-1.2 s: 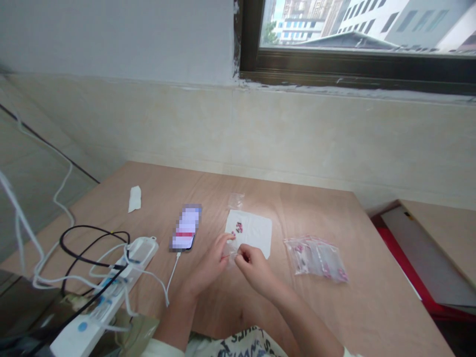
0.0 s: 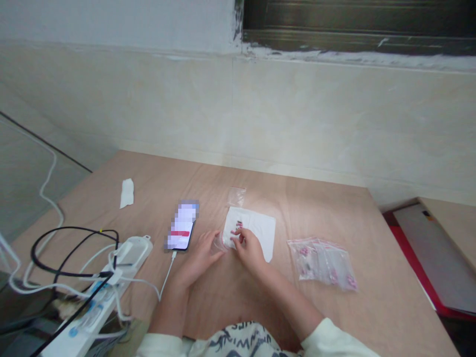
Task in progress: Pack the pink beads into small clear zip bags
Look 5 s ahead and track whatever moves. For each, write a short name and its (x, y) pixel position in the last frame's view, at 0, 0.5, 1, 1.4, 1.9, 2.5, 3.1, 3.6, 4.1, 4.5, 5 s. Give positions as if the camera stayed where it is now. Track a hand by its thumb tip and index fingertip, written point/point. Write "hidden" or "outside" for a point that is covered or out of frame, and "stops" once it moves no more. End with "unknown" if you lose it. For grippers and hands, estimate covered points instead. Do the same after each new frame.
small clear zip bag: (219, 243) (219, 247) (218, 245) (221, 240) (223, 239) (221, 245) (226, 239) (226, 238) (228, 247) (231, 273) (236, 267)
left hand: (222, 251)/(222, 233) (220, 254)/(220, 237) (220, 252)/(220, 234) (223, 248)/(223, 232) (224, 247)/(224, 231) (224, 252)/(223, 236) (228, 247)/(227, 230) (228, 247)/(228, 229) (232, 252)/(229, 234) (227, 254)/(228, 250) (228, 246)/(227, 246)
right hand: (235, 239)/(233, 235) (233, 240)/(230, 236) (235, 234)/(232, 233) (232, 233)/(229, 232) (232, 236)/(229, 234) (234, 235)/(232, 235) (245, 231)/(242, 232) (244, 229)/(243, 229) (234, 250)/(231, 247) (246, 257)/(242, 258) (249, 245)/(249, 248)

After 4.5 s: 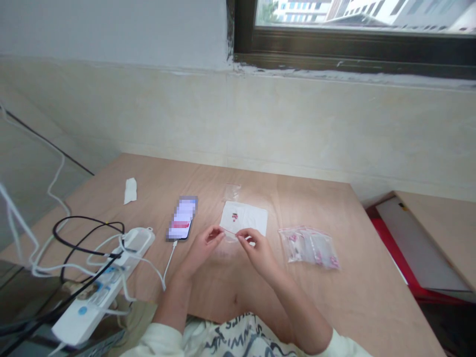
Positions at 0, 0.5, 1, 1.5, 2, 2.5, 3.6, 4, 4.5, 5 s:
small clear zip bag: (227, 246) (231, 238) (233, 229) (238, 229) (234, 243) (234, 249) (330, 250) stops
small clear zip bag: (232, 192) (232, 192) (232, 192) (232, 192) (232, 192) (232, 192) (232, 192) (233, 192) (234, 190) (239, 250)
left hand: (224, 235)/(224, 233) (224, 226)/(223, 228) (228, 217)/(228, 220) (233, 220)/(231, 225) (227, 231)/(227, 235) (233, 243)/(235, 248) (217, 231)/(220, 233) (218, 229)/(220, 233) (212, 219)/(213, 217) (231, 249)/(235, 248)
right hand: (240, 236)/(237, 237) (242, 224)/(242, 229) (243, 217)/(243, 221) (245, 220)/(248, 224) (239, 232)/(242, 235) (236, 241)/(242, 245) (335, 241)/(349, 243) (241, 192)/(244, 191) (242, 189)/(238, 186) (245, 239)/(237, 238)

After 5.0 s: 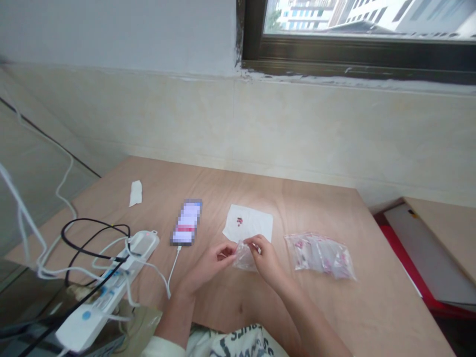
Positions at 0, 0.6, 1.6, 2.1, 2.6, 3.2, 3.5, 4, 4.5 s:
small clear zip bag: (245, 257) (235, 264) (226, 230) (227, 229) (224, 232) (225, 229) (227, 226) stops
left hand: (237, 256)/(241, 255) (237, 272)/(230, 274) (232, 241)/(229, 222) (231, 235)/(231, 220) (229, 241)/(226, 223) (231, 238)/(228, 220) (232, 234)/(230, 218) stops
right hand: (250, 245)/(243, 245) (234, 265)/(236, 276) (240, 226)/(240, 225) (232, 226)/(230, 228) (242, 221)/(242, 222) (244, 222)/(242, 220) (242, 219)/(240, 220) (238, 219)/(236, 218) (241, 220)/(241, 220)

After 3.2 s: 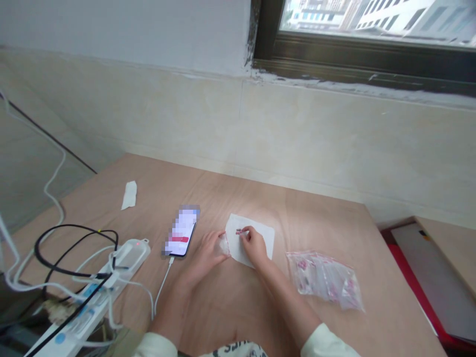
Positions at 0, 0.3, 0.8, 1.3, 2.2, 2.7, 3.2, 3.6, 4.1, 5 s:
small clear zip bag: (223, 245) (225, 241) (227, 241) (225, 241) (225, 240) (226, 239) (226, 241) (238, 258) (244, 265) (249, 261)
right hand: (244, 235)/(242, 232) (241, 232)/(240, 232) (237, 233)/(235, 231) (241, 233)/(240, 232) (233, 234)/(231, 234) (239, 235)/(237, 236) (231, 248)/(228, 246) (253, 256)/(252, 250) (256, 263)/(254, 267) (257, 256)/(259, 260)

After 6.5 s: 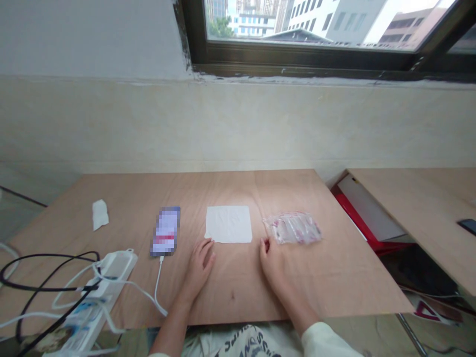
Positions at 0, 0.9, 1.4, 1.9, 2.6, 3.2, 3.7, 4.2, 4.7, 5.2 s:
left hand: (212, 254)/(214, 244) (210, 251)/(213, 251) (212, 245)/(214, 248) stops
right hand: (263, 240)/(263, 246) (259, 238)/(259, 246) (259, 237)/(259, 246) (259, 237)/(259, 246) (259, 237)/(259, 246) (259, 238)/(260, 247) (263, 238)/(266, 249) (261, 240)/(264, 250) (259, 242)/(263, 253) (309, 222)/(314, 220)

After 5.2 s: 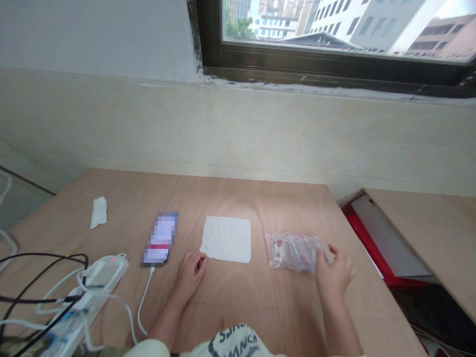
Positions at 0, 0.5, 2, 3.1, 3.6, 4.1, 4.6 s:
small clear zip bag: (313, 254) (321, 250) (221, 263) (211, 245) (212, 245) (212, 243) (217, 240)
pink beads: hidden hidden (221, 266) hidden (218, 240) (220, 239) (223, 238)
left hand: (207, 260)/(208, 263) (208, 262)/(210, 256) (214, 267)/(210, 275) (202, 244)/(201, 248) (200, 244)/(198, 245) (202, 239)/(199, 241) (208, 234)/(206, 236)
right hand: (317, 250)/(322, 247) (327, 251)/(325, 247) (228, 266)/(231, 273) (223, 245)/(226, 250) (226, 245)/(227, 250) stops

